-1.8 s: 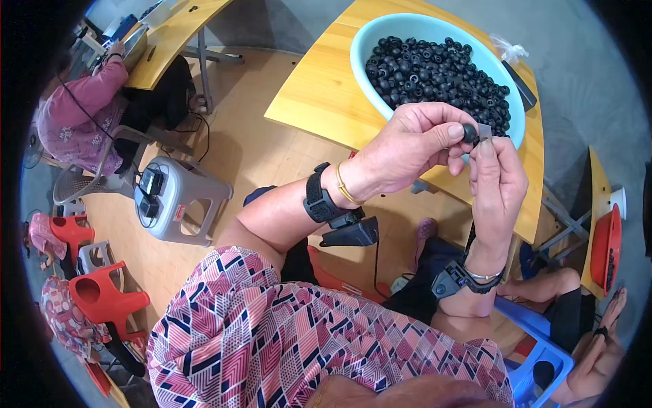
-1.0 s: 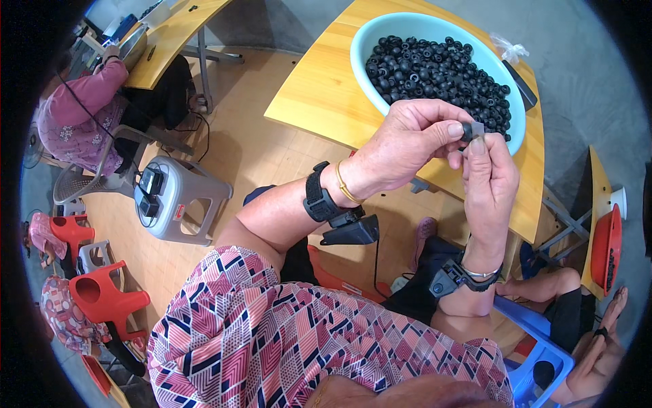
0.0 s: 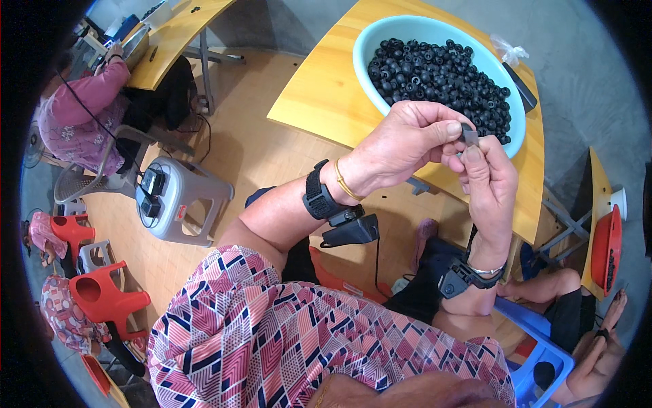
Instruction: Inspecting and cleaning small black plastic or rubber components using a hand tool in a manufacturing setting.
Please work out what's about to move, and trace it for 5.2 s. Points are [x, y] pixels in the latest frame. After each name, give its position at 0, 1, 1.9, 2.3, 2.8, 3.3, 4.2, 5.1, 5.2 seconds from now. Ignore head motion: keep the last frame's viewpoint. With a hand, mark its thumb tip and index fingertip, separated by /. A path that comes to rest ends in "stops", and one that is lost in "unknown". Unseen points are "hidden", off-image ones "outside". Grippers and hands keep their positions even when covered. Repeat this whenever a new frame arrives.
yellow-handled blade knife: [472, 140] [478, 137] [496, 151] [495, 164] [506, 164] [504, 172] [510, 170] [498, 179] [499, 177]
small black rubber cap: [465, 132] [467, 133] [474, 142] [472, 138] [468, 132] [472, 142] [472, 139] [474, 138] [476, 142]
left hand: [458, 130]/[470, 132] [457, 131]/[470, 131] [459, 137]/[476, 138] [459, 132]/[475, 139] [456, 125]/[474, 134] [459, 138]/[478, 147] [461, 132]/[478, 142] stops
right hand: [467, 149]/[459, 164] [479, 144]/[464, 154] [469, 151]/[479, 137] [470, 150]/[480, 142] [475, 152]/[490, 135] [466, 153]/[478, 145] [478, 155]/[489, 146] [463, 162]/[475, 151] [465, 160]/[479, 146]

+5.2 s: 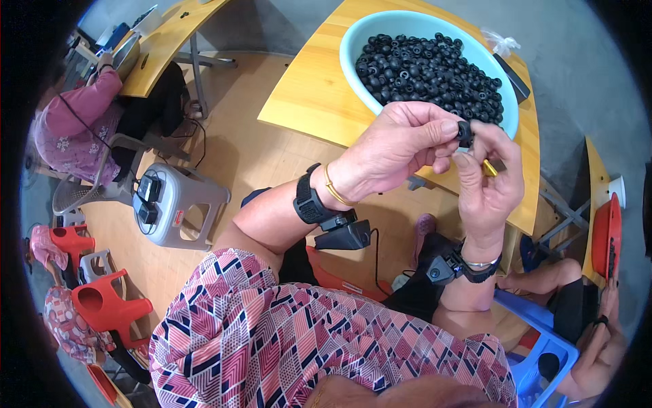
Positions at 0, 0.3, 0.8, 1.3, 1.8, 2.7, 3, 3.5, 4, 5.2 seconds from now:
yellow-handled blade knife: [490, 167] [494, 174] [559, 231] [552, 208] [523, 145] [519, 132] [518, 129] [514, 126] [510, 143] [496, 148]
small black rubber cap: [465, 133] [475, 149] hidden hidden hidden hidden hidden hidden hidden hidden
small black rubber cap: hidden hidden hidden hidden hidden hidden hidden hidden [453, 101] [468, 131]
left hand: [450, 126]/[461, 135] [461, 141]/[469, 149] [396, 83]/[394, 78] [437, 135]/[419, 129] [434, 158]/[429, 130] [434, 154]/[427, 132] [433, 142]/[432, 129] [432, 109]/[439, 102] [437, 93]/[458, 98] [456, 125]/[470, 125]
right hand: [454, 151]/[467, 136] [469, 157]/[478, 138] [552, 227]/[557, 233] [540, 188]/[543, 178] [504, 126]/[500, 117] [512, 132]/[500, 118] [510, 133]/[493, 130] [506, 129]/[488, 120] [486, 138]/[491, 123] [466, 141]/[475, 128]

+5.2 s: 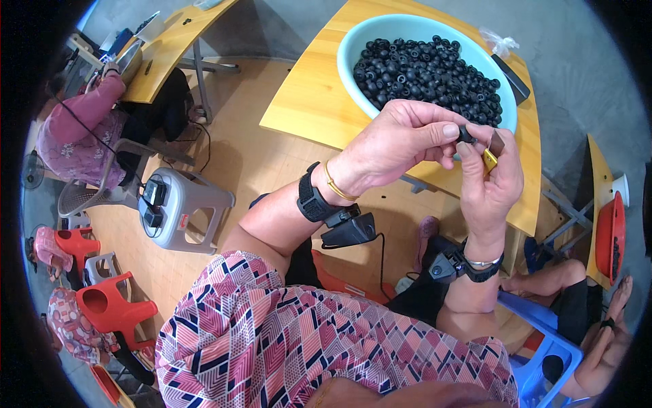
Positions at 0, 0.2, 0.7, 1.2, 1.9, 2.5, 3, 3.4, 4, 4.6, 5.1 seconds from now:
yellow-handled blade knife: [493, 151] [492, 161] [497, 159] [490, 161] [477, 179] [486, 170] [471, 175] [469, 174] [480, 138] [470, 134] [464, 136]
small black rubber cap: [465, 135] [464, 134] [453, 121] [461, 143] [451, 126] [461, 136] [458, 134] [458, 134] [458, 134] [457, 135] [452, 136]
left hand: [452, 129]/[467, 129] [451, 131]/[467, 130] [441, 114]/[461, 117] [448, 133]/[463, 140] [440, 117]/[458, 126] [449, 131]/[465, 134] [445, 127]/[461, 132] [446, 126]/[464, 133] [444, 123]/[467, 130] [445, 122]/[463, 129] [440, 126]/[459, 127]
right hand: [463, 145]/[472, 132] [462, 146]/[472, 137] [467, 147]/[475, 139] [456, 152]/[466, 136] [457, 158]/[451, 144] [462, 154]/[471, 138] [457, 153]/[463, 141] [458, 157]/[461, 140] [484, 147]/[471, 153] [473, 144]/[458, 151] [467, 147]/[455, 157]

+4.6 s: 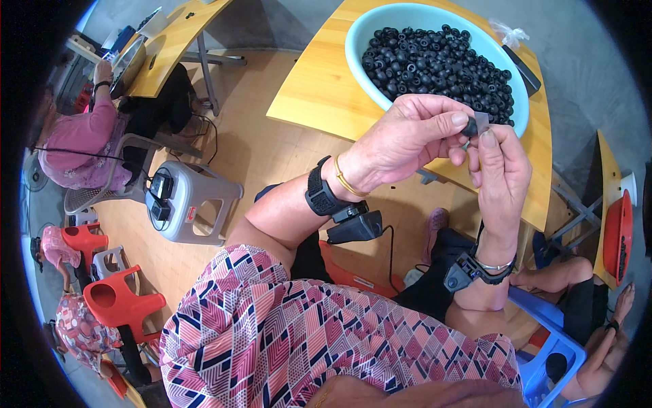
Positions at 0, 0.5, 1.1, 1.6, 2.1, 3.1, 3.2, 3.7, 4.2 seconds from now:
yellow-handled blade knife: [483, 125] [477, 127] [470, 134] [506, 141] [504, 158] [509, 128] [500, 127] [484, 127] [480, 128]
left hand: [457, 113]/[475, 120] [452, 116]/[472, 117] [450, 115]/[469, 126] [458, 113]/[477, 120] [460, 127]/[477, 132] [455, 109]/[476, 115] [457, 111]/[478, 116] [461, 122]/[479, 121] [456, 118]/[476, 123]
right hand: [486, 136]/[471, 142] [480, 138]/[467, 149] [475, 143]/[464, 158] [476, 142]/[484, 128] [471, 146]/[481, 137] [509, 138]/[491, 137] [503, 138]/[484, 144] [489, 135]/[473, 150] [484, 136]/[469, 151]

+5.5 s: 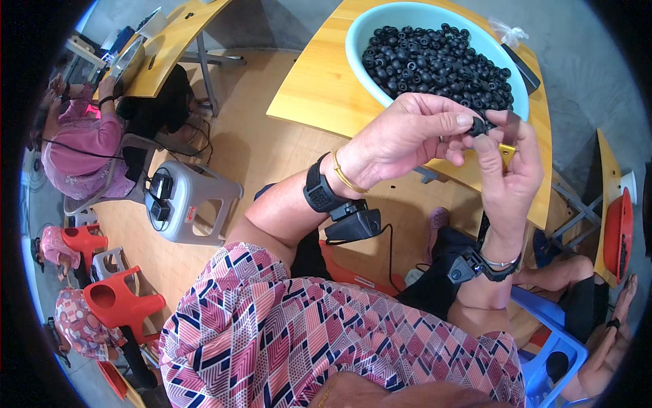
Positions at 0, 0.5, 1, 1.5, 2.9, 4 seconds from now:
yellow-handled blade knife: [509, 137] [506, 149] [499, 163] [505, 125] [510, 137] [502, 158]
right hand: [482, 136]/[491, 116] [477, 138]/[482, 128] [478, 141]/[484, 135] [508, 137]/[489, 141] [485, 133]/[492, 118] [476, 141]/[486, 136]

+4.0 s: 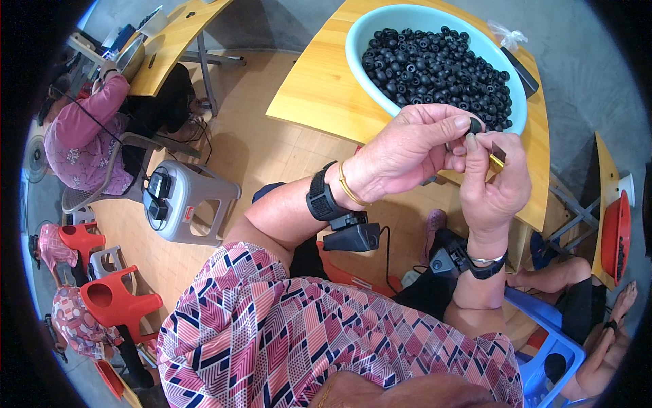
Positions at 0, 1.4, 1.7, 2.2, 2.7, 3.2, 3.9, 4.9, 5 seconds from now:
yellow-handled blade knife: [497, 159] [473, 132] [462, 135] [481, 127] [479, 130] [469, 137] [501, 146] [537, 197] [591, 211]
small black rubber cap: [474, 126] [464, 135] [468, 130] [468, 131] [468, 135] [460, 137] [471, 135] [530, 174] hidden
left hand: [460, 118]/[479, 128] [457, 123]/[471, 129] [458, 125]/[470, 130] [457, 123]/[472, 126] [457, 128]/[472, 130] [457, 128]/[471, 130] [457, 128]/[471, 133] [468, 144]/[474, 144] [420, 97]/[426, 93]
right hand: [472, 142]/[482, 138] [478, 139]/[465, 154] [466, 144]/[462, 159] [486, 137]/[475, 153] [482, 138]/[469, 155] [472, 146]/[460, 164] [473, 144]/[482, 131] [527, 181]/[539, 165] [578, 206]/[585, 201]

